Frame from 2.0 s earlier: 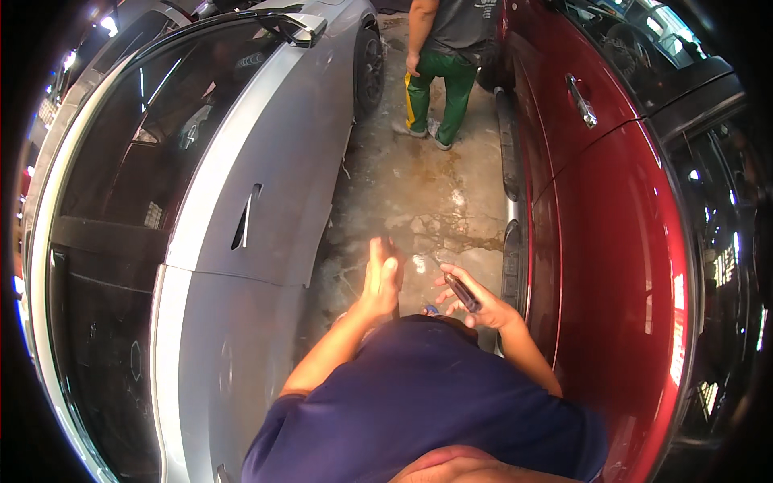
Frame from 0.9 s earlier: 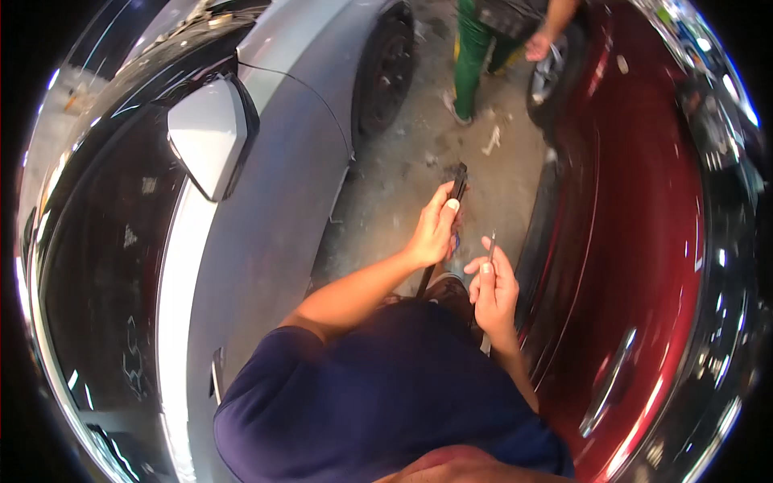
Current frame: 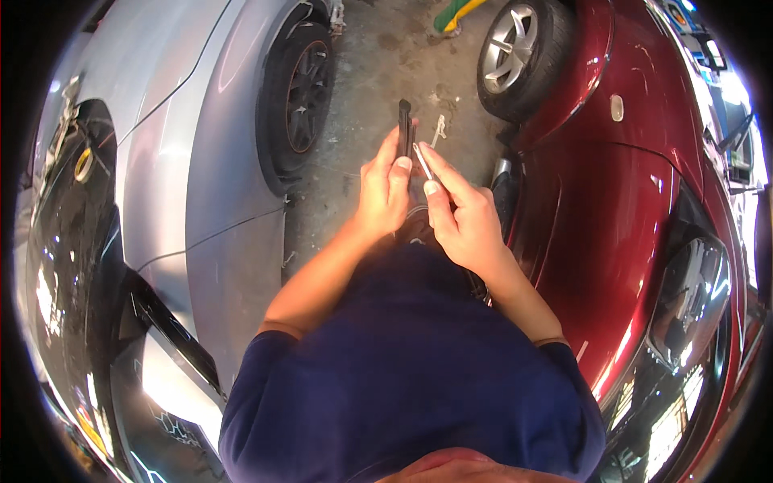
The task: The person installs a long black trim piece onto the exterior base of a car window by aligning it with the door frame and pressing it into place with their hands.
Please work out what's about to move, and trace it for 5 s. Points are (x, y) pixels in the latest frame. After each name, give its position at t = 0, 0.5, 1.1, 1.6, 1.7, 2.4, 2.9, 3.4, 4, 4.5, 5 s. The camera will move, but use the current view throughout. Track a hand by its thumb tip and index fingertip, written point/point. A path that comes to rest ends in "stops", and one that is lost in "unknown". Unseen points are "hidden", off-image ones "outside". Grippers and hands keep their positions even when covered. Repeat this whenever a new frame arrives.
long black window trim strip: (405, 151) (412, 111) (419, 104) (418, 109) (415, 109) (409, 84) (416, 77) (423, 76) (395, 109) (388, 104) (396, 105)
screwdriver with dark handle: (437, 187) (450, 159) (470, 195) (495, 174) (498, 167) (509, 138) (513, 125) (519, 123) (492, 147) (450, 139) (443, 66)
left hand: (404, 158)/(412, 124) (416, 114)/(416, 94) (422, 99)/(418, 81) (419, 90)/(421, 80) (417, 92)/(420, 85) (412, 91)/(420, 84) (417, 85)/(427, 82) (426, 86)/(432, 79) (391, 80)/(396, 55) (368, 58)/(392, 68) (391, 84)/(413, 96)
right hand: (433, 190)/(427, 152) (442, 143)/(432, 109) (442, 114)/(428, 106) (443, 102)/(430, 100) (444, 105)/(432, 102) (448, 97)/(439, 99) (450, 92)/(438, 92) (451, 94)/(444, 94) (487, 76)/(467, 72) (439, 82)/(420, 84) (408, 68)/(383, 45)

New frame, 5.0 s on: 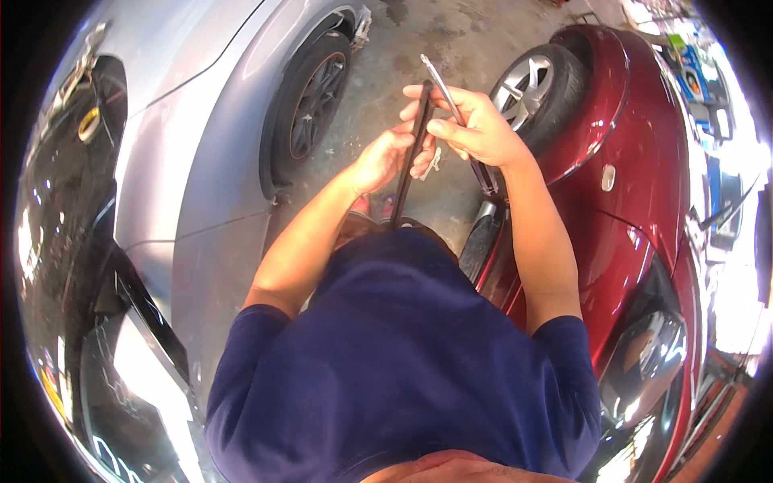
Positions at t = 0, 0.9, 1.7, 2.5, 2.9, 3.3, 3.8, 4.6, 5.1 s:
long black window trim strip: (411, 155) (418, 118) (400, 108) (409, 106) (409, 102) (413, 111) (408, 118) (390, 141) (415, 142)
screwdriver with dark handle: (463, 129) (447, 131) (431, 116) (446, 114) (446, 92) (418, 96) (465, 63) (408, 183) (431, 176)
left hand: (410, 133)/(427, 147) (427, 132)/(426, 102) (404, 123)/(396, 97) (414, 117)/(412, 88) (417, 120)/(410, 98) (419, 116)/(421, 103) (398, 103)/(414, 89) (384, 52)/(404, 70) (441, 93)/(440, 40)
right hand: (431, 124)/(413, 94) (417, 124)/(417, 98) (403, 114)/(393, 85) (417, 106)/(412, 75) (416, 105)/(396, 66) (423, 111)/(412, 96) (426, 80)/(423, 53) (393, 148)/(384, 148) (418, 143)/(396, 138)

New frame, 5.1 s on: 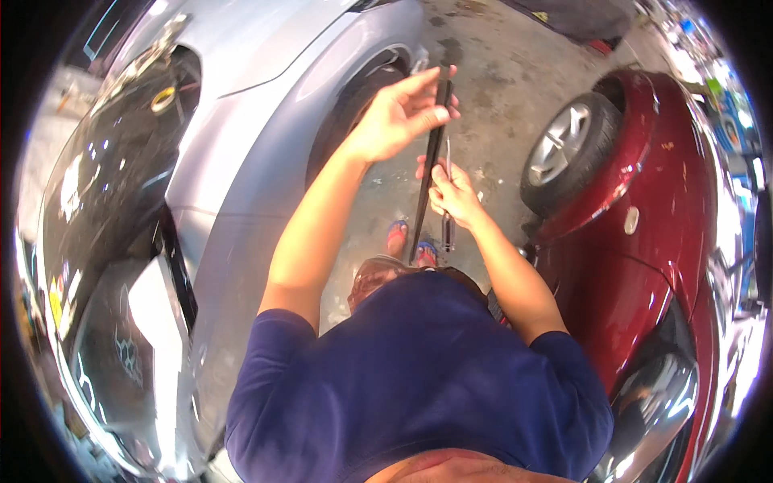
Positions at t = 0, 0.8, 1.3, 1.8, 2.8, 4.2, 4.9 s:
long black window trim strip: (431, 163) (287, 337) (270, 423) (283, 394) (293, 364) (263, 462) (258, 474)
screwdriver with dark handle: (448, 199) (334, 328) (281, 407) (289, 379) (306, 334) (265, 439) (255, 470)
left hand: (447, 117)/(450, 73) (264, 344)/(254, 327) (249, 426)/(259, 429) (264, 389)/(267, 383) (268, 419)/(255, 379) outside/(239, 476) (249, 475)/(253, 467)
right hand: (438, 167)/(421, 162) (305, 324)/(309, 331) (279, 414)/(281, 411) (283, 386)/(297, 381) (323, 354)/(310, 336) (280, 449)/(280, 446) (255, 475)/(260, 472)

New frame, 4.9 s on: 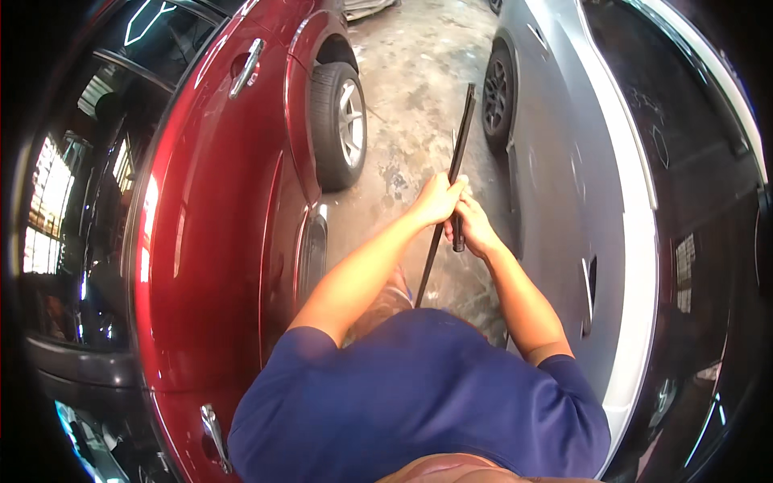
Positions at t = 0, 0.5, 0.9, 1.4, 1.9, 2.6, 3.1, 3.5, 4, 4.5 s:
long black window trim strip: (448, 199) (410, 105) (429, 96) (458, 105) (483, 119) (553, 268) (586, 321) (594, 334) (585, 308) (536, 238)
screwdriver with dark handle: (457, 211) (419, 88) (440, 86) (467, 99) (490, 121) (545, 265) (582, 321) (598, 338) (546, 321) (595, 318)
silver car front door: (610, 326) (610, 326) (601, 346) (614, 349) (552, 404) (443, 473) (421, 461) (430, 467) stops
left hand: (465, 182)/(464, 201) (421, 68)/(420, 79) (444, 71)/(445, 76) (473, 98)/(473, 106) (494, 124)/(490, 134) (556, 273)/(547, 280) (588, 330)/(577, 332) (593, 338)/(584, 339) (582, 307)/(590, 315) (533, 249)/(527, 253)
right hand: (453, 202)/(446, 207) (556, 225)/(571, 225) (583, 270)/(585, 286) (554, 281)/(545, 300) (463, 326)/(448, 337) (352, 376)/(362, 388) (322, 346)/(327, 359) (400, 271)/(396, 271) (548, 313)/(545, 324) (594, 312)/(593, 312)

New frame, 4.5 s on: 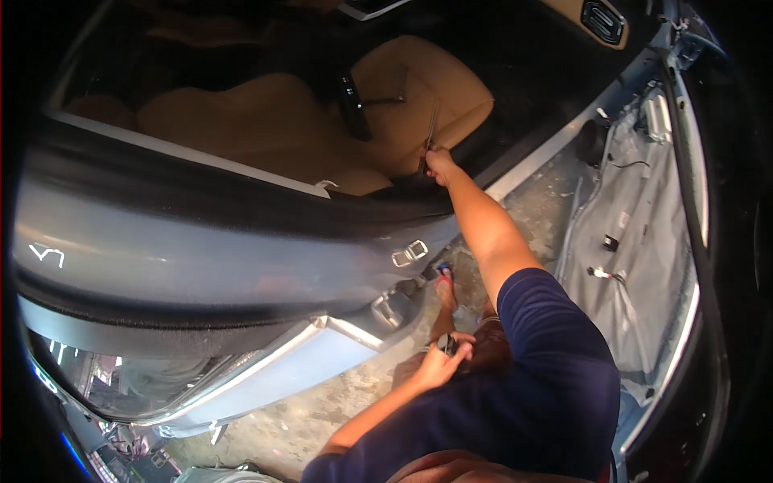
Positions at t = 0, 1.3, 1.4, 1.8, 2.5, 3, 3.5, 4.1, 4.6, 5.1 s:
long black window trim strip: (448, 347) outside outside outside outside outside outside outside outside outside
left hand: (467, 346)/(470, 342) (518, 478)/(515, 452) outside/(500, 464) outside outside outside outside outside outside outside
right hand: (424, 153)/(422, 151) outside outside outside outside outside outside outside outside/(392, 457) (391, 477)/(383, 458)

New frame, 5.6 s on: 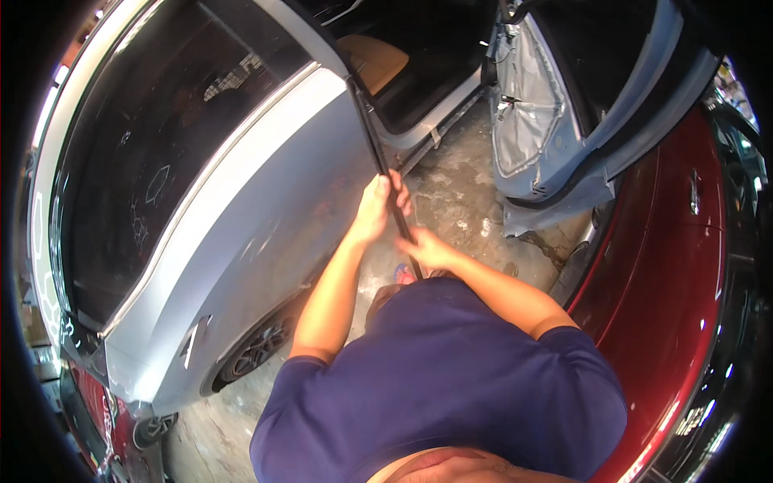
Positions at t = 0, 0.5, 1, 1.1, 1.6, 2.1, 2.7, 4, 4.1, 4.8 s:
long black window trim strip: (390, 193) (453, 204) (424, 241) (402, 259) (410, 267) (362, 232) (384, 120) (437, 31) (446, 31) (578, 35)
silver car front door: (574, 109) (574, 109) (567, 107) (568, 101) (531, 90) (455, 41) (437, 37) stops
left hand: (381, 176)/(401, 189) (432, 188)/(453, 222) (389, 242)/(425, 247) (361, 271)/(403, 263) (350, 287)/(388, 269) (321, 248)/(357, 233) (367, 69)/(378, 75) (254, 133)/(250, 125) (278, 103)/(263, 97) unknown
right hand: (394, 240)/(399, 242) (501, 230)/(506, 223) (597, 188)/(616, 198) (595, 186)/(614, 193) (532, 167)/(550, 173) (406, 124)/(424, 129) (484, 183)/(489, 175) (479, 17)/(473, 2) (487, 19)/(481, 5) (528, 51)/(518, 42)

